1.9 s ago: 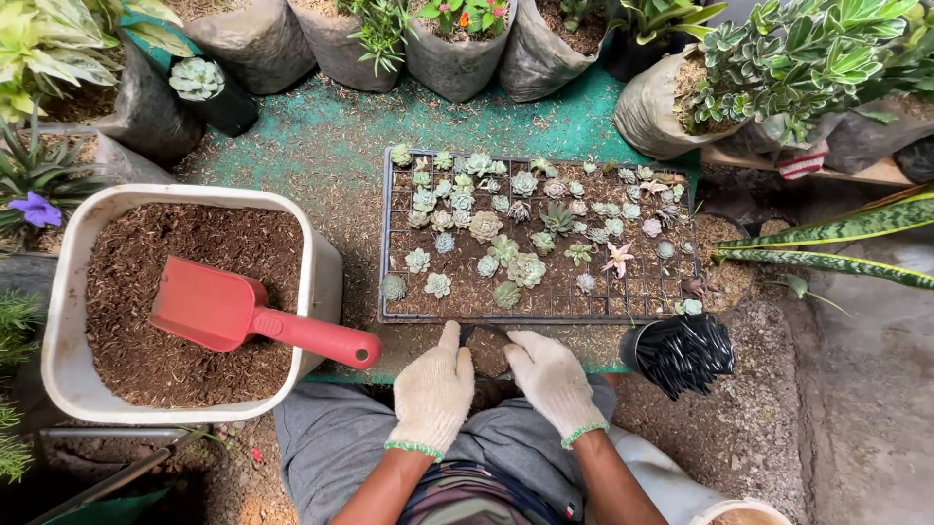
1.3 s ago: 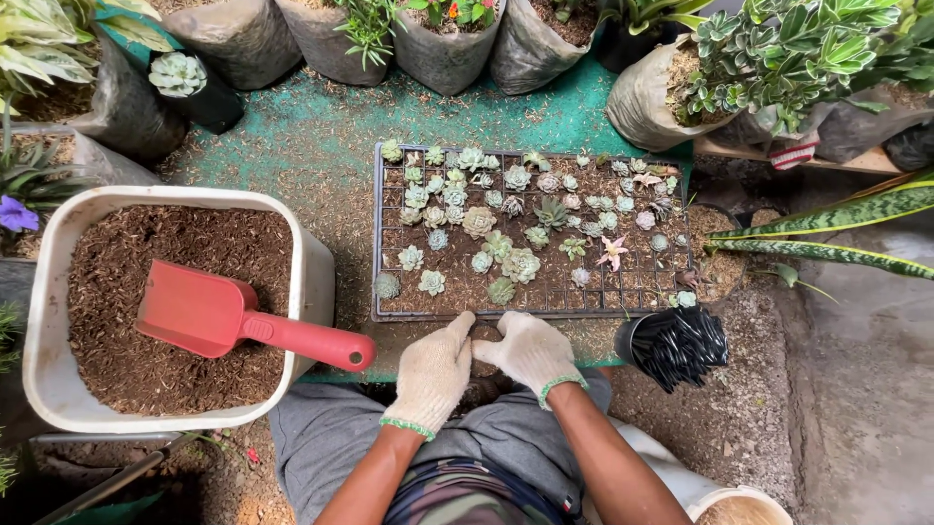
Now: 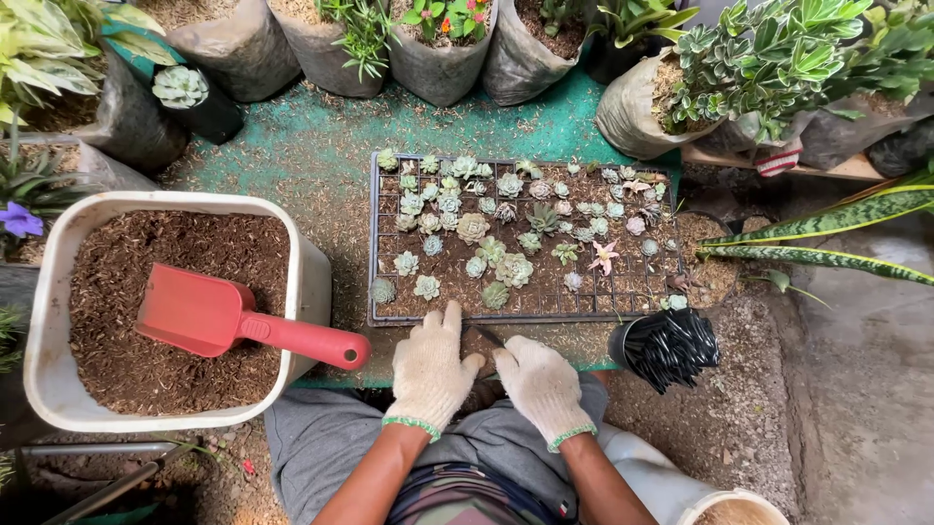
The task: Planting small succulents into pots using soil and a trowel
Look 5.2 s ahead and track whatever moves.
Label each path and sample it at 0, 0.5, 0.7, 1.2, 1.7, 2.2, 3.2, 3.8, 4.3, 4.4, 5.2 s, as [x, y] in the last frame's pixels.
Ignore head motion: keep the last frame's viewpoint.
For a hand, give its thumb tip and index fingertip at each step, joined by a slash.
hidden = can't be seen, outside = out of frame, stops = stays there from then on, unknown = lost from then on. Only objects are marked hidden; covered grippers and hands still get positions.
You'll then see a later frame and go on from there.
left hand: [480, 361]/[451, 306] [479, 334]/[480, 335] [480, 323]/[477, 330] [459, 335]/[453, 339] [467, 331]/[460, 339] [454, 348]/[451, 346] [467, 361]/[449, 344] [468, 339]/[462, 341] [469, 338]/[463, 344] [472, 346]/[454, 346] [464, 334]/[463, 334]
right hand: [497, 351]/[511, 367] [491, 336]/[499, 338] [489, 337]/[499, 341] [499, 347]/[510, 365] [482, 331]/[495, 333] [495, 331]/[505, 344] [490, 326]/[497, 324] [481, 339]/[497, 325] stops

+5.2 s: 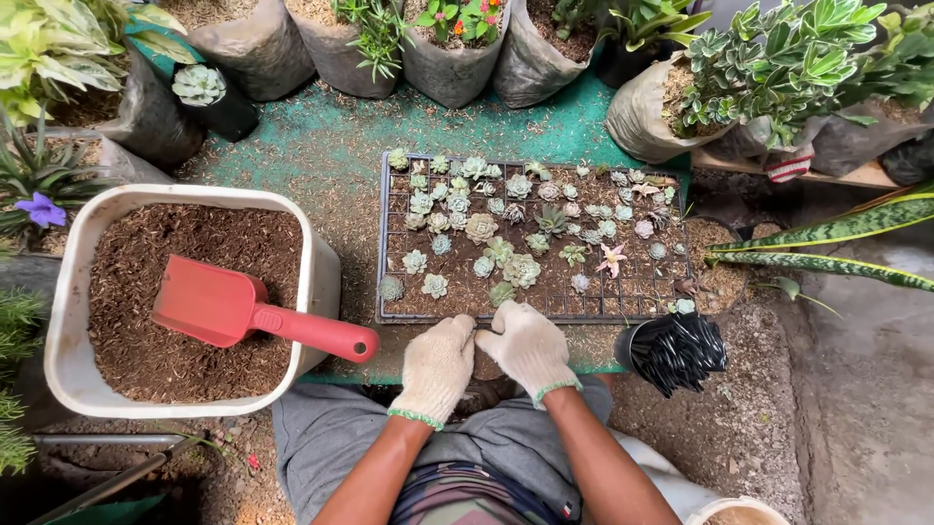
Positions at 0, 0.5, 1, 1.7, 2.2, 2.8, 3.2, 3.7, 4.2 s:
left hand: [469, 334]/[468, 335] [475, 357]/[450, 340] [465, 328]/[471, 331] [476, 343]/[457, 349] [467, 333]/[465, 333] [469, 334]/[470, 332] [459, 336]/[462, 342] [468, 340]/[465, 341] [457, 348]/[452, 351]
right hand: [480, 334]/[501, 331] [491, 331]/[509, 339] [485, 342]/[507, 331] [482, 336]/[497, 324] [489, 347]/[513, 352] [477, 331]/[494, 324] [501, 332]/[510, 346] [479, 332]/[498, 325] [494, 331]/[506, 334]

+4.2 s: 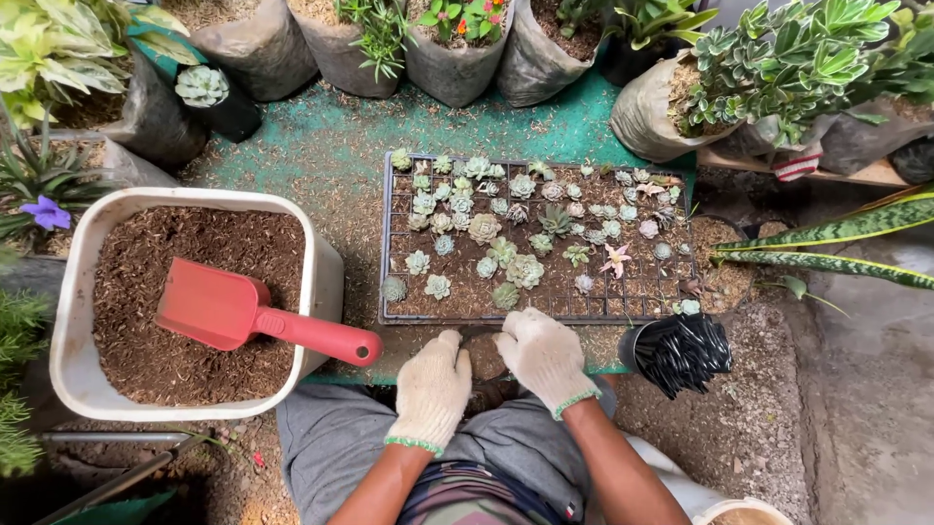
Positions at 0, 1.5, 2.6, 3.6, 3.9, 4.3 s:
red plastic trowel: [245, 314] [245, 314] [245, 314] [254, 299] [276, 313] [387, 313]
small black pot: [486, 356] [485, 357] [372, 401] stops
left hand: [460, 352]/[455, 356] [467, 333]/[468, 331] [361, 403]/[351, 365] [157, 309]/[150, 283] [82, 332]/[78, 286] [149, 335]/[134, 285]
right hand: [498, 335]/[509, 339] [486, 349]/[505, 336] [384, 323]/[384, 299] [279, 315]/[286, 291] [292, 340]/[287, 306] [406, 353]/[400, 307]

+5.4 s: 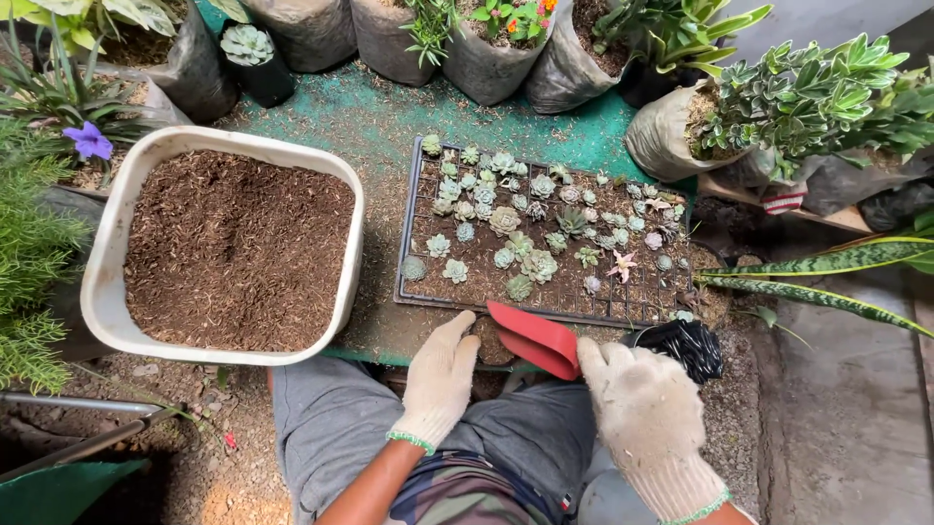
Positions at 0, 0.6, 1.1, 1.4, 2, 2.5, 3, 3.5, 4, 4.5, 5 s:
red plastic trowel: [558, 350] [369, 241] [302, 261] [320, 264] [514, 300] [564, 354] [560, 347] [336, 215] [313, 261] [350, 256] [568, 333]
left hand: [469, 340]/[470, 316] [210, 276]/[183, 232] [218, 265]/[193, 236] [194, 263]/[190, 219] [338, 280]/[317, 223] [466, 342]/[466, 309] [455, 342]/[453, 306] [195, 249]/[174, 213] [202, 252]/[190, 226] [204, 246]/[175, 201] [415, 300]/[411, 248]
right hand: [594, 379]/[587, 343] [410, 269]/[399, 222] [348, 258]/[350, 249] [349, 282]/[342, 254] [534, 334]/[532, 326] [597, 382]/[591, 350] [590, 376]/[587, 340] [383, 252]/[371, 210] [340, 269]/[337, 254] [373, 284]/[369, 243] [600, 372]/[586, 328]

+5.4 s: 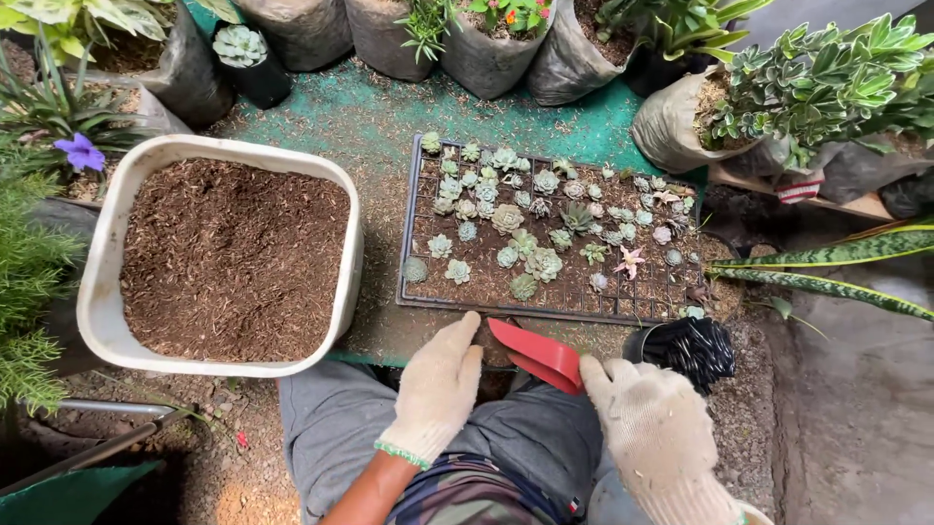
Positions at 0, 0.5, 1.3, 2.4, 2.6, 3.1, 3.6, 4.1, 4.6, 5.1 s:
red plastic trowel: [558, 363] [436, 279] [280, 263] stops
small black pot: [495, 346] [476, 352] [500, 343] [510, 338] [509, 335] [502, 337] [495, 350] stops
beige-green rosette succulent: [506, 219] [506, 219] [506, 219] hidden hidden [531, 246] hidden hidden hidden hidden
left hand: [473, 351]/[473, 315] [455, 351]/[464, 330] [490, 337]/[473, 305] [500, 307]/[487, 277] [496, 307]/[486, 278] [489, 332]/[473, 301] [482, 324]/[486, 330] [480, 327]/[488, 318] [470, 329]/[475, 309] [470, 330]/[477, 312]
right hand: [601, 399]/[588, 361] [481, 321]/[467, 271] [525, 361]/[518, 330] [486, 235]/[501, 201] [495, 226]/[502, 202] [515, 283]/[515, 254] [503, 358]/[491, 327] [498, 354]/[496, 330] [500, 350]/[497, 331] [492, 347]/[495, 335]

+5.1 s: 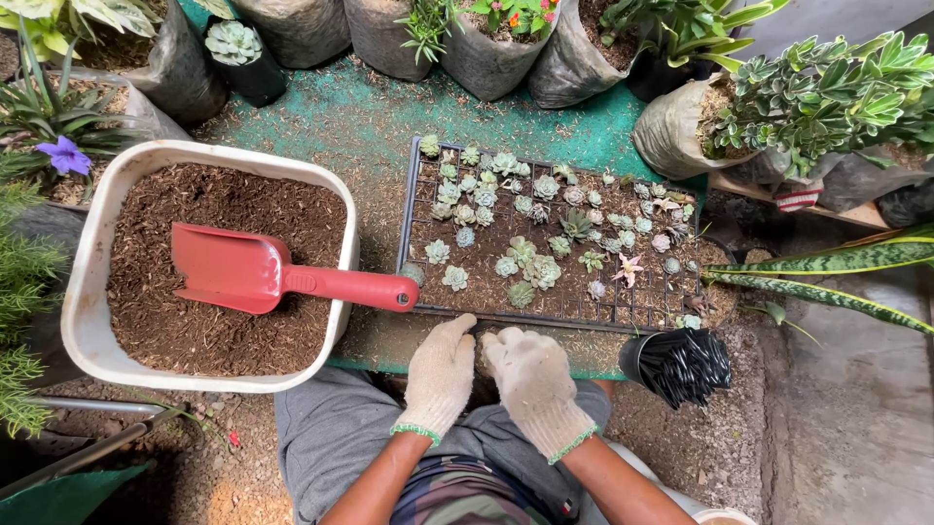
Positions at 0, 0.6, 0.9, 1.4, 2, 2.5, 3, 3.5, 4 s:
small black pot: [489, 357] [487, 352] [499, 353] [504, 359] [504, 362] [515, 371] [567, 196] [279, 34] [251, 91]
beige-green rosette succulent: hidden hidden [499, 353] [499, 351] [501, 350] [513, 365] [587, 218] [295, 45] [256, 96]
left hand: [464, 338]/[472, 319] [462, 336]/[469, 318] [456, 357]/[465, 323] [455, 356]/[468, 321] [453, 351]/[466, 320] [469, 358]/[479, 328] [483, 235]/[488, 212] [261, 85]/[269, 98] [231, 136]/[225, 150]
right hand: [486, 355]/[490, 343] [484, 359]/[487, 334] [535, 356]/[528, 330] [495, 376]/[513, 327] [497, 375]/[513, 328] unknown

